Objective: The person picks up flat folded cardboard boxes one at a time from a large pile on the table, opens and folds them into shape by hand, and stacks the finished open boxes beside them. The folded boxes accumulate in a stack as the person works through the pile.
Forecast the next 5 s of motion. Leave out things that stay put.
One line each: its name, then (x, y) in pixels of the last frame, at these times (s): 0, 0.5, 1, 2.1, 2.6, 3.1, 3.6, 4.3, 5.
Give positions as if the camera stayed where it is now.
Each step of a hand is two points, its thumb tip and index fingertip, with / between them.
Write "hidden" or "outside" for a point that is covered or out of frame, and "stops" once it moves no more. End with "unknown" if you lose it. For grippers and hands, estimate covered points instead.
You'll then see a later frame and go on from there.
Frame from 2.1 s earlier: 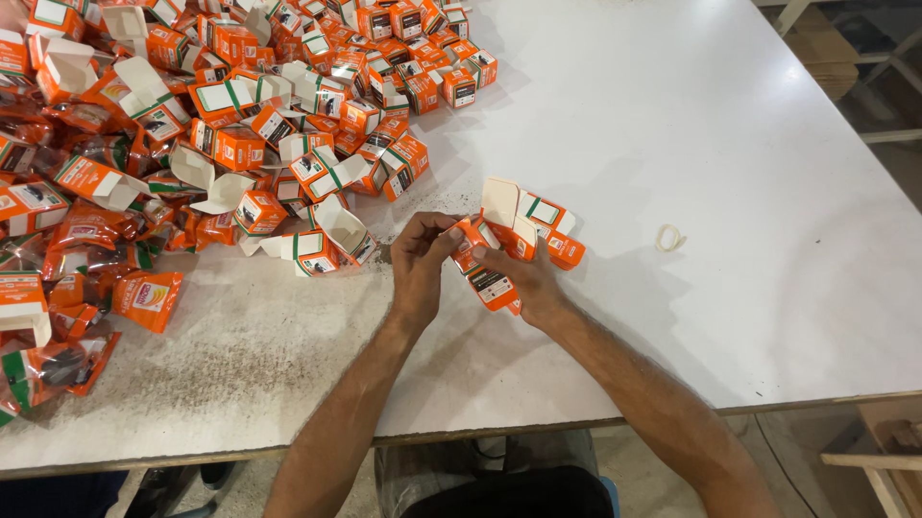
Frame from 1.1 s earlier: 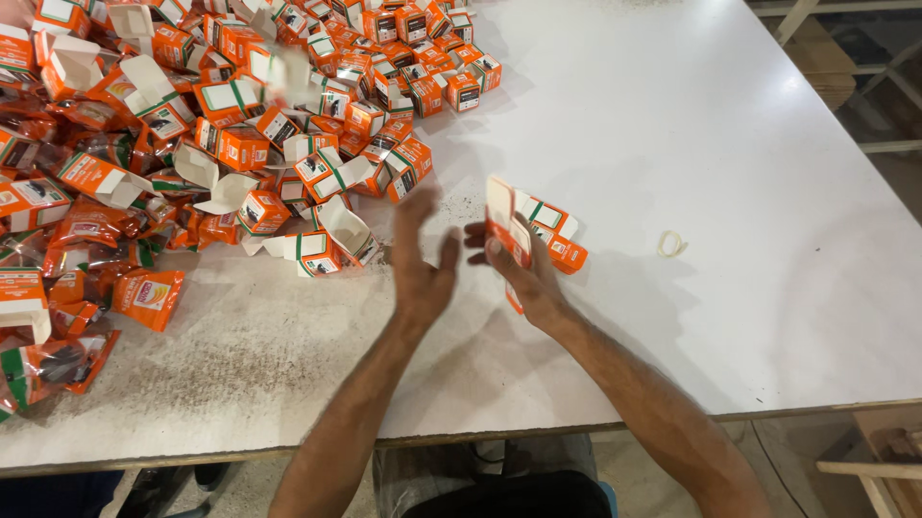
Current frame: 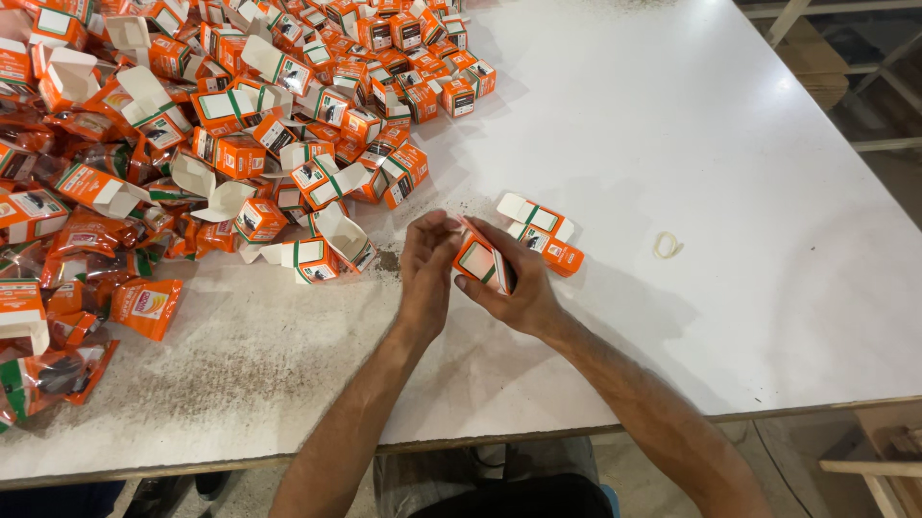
orange carton box: (478, 259) (485, 277) (458, 231) (176, 154) stops
orange carton box: hidden hidden hidden (486, 282) (484, 270) (470, 259) (483, 274) (222, 100) (222, 116)
orange carton box: (503, 265) (500, 229) (514, 239) (491, 244) (500, 231) (495, 268) (502, 231) (504, 231) (487, 260)
left hand: (448, 241)/(443, 223) (456, 236)/(458, 235) (445, 225)/(433, 228) (467, 246)/(454, 238) (456, 238)/(459, 213) (447, 239)/(439, 219) (450, 235)/(456, 235) (412, 223)/(379, 183) (441, 232)/(442, 219)
right hand: (464, 283)/(472, 224) (480, 258)/(479, 232) (474, 260)/(499, 205) (474, 269)/(464, 245) (477, 260)/(477, 231) (457, 283)/(464, 232) (483, 254)/(491, 233) (487, 246)/(482, 214) (494, 238)/(464, 241)

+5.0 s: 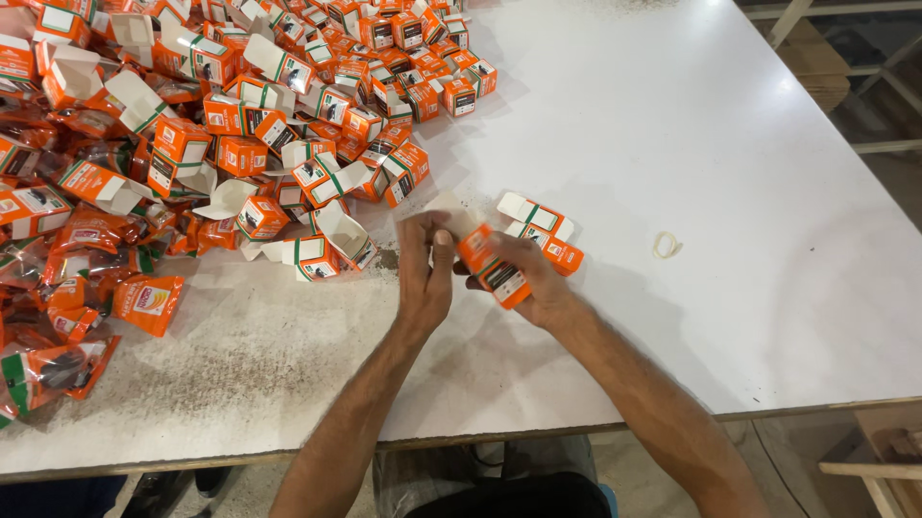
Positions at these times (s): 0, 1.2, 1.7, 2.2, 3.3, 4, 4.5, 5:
orange carton box: (487, 259) (477, 259) (485, 272) (489, 257) (215, 63) stops
bundle of flat orange cartons: (542, 233) (542, 233) (542, 233) (542, 233) (488, 234) (494, 255) (515, 276) (492, 228)
left hand: (442, 231)/(443, 218) (444, 225)/(457, 237) (464, 242)/(466, 233) (481, 252)/(466, 247) (480, 260)/(481, 254) (431, 225)/(434, 230) (478, 271)/(480, 231) (480, 251)/(493, 245)
right hand: (494, 237)/(465, 240) (463, 277)/(479, 221) (484, 251)/(482, 217) (467, 269)/(487, 212) (475, 269)/(477, 217) (498, 257)/(478, 242) (510, 289)/(502, 284) (470, 303)/(471, 208)

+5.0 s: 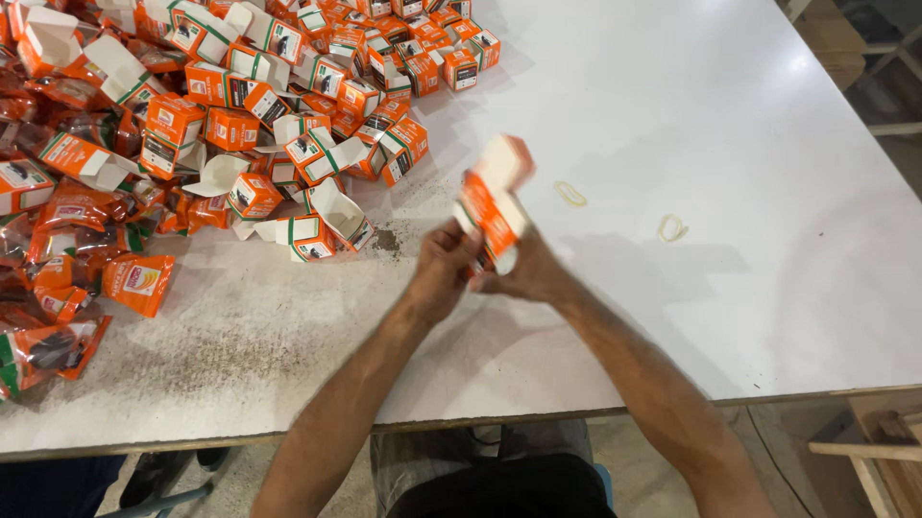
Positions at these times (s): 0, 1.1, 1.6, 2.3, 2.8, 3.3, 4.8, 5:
bundle of flat orange cartons: (493, 209) (509, 208) (513, 203) (512, 202) (529, 194) (494, 222) (510, 200) (505, 201)
orange carton box: hidden (507, 243) (479, 233) (483, 249) (272, 101) (149, 77) stops
left hand: (480, 232)/(493, 226) (470, 225)/(460, 223) (452, 208)/(465, 231) (448, 209)/(457, 207) (418, 206)/(381, 173) (483, 237)/(475, 205) (466, 223)/(467, 214) (457, 212)/(465, 214)
right hand: (469, 285)/(472, 188) (510, 227)/(484, 211) (478, 251)/(483, 201) (485, 238)/(480, 206) (494, 229)/(501, 189) (496, 252)/(473, 232) (487, 239)/(479, 218) (485, 241)/(476, 221)

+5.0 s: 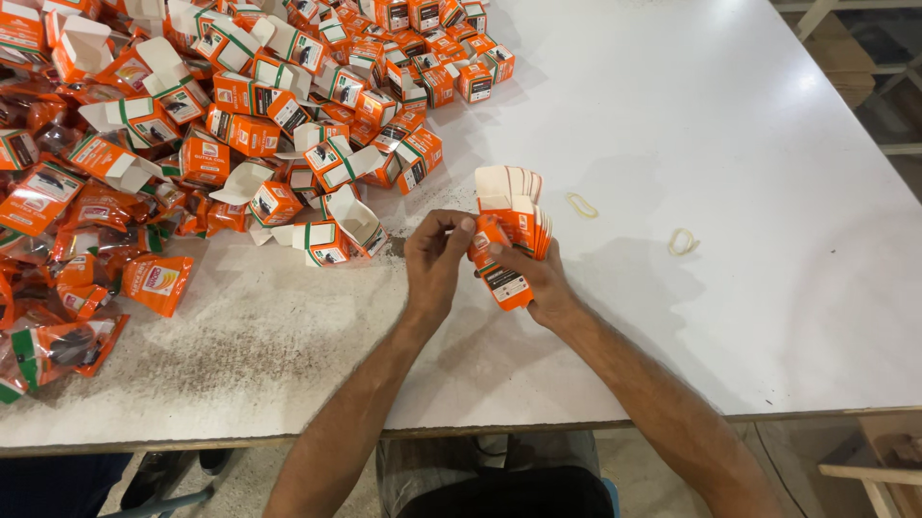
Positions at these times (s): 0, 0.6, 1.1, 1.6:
orange carton box: (498, 265) (315, 90) (171, 98) (171, 98)
orange carton box: hidden hidden (514, 260) (493, 249)
left hand: (467, 222)/(475, 224) (385, 210)/(354, 180) (477, 232)/(471, 229) (474, 225)/(476, 250)
right hand: (494, 250)/(486, 231) (497, 244)/(512, 195) (518, 237)/(485, 230) (481, 257)/(487, 224)

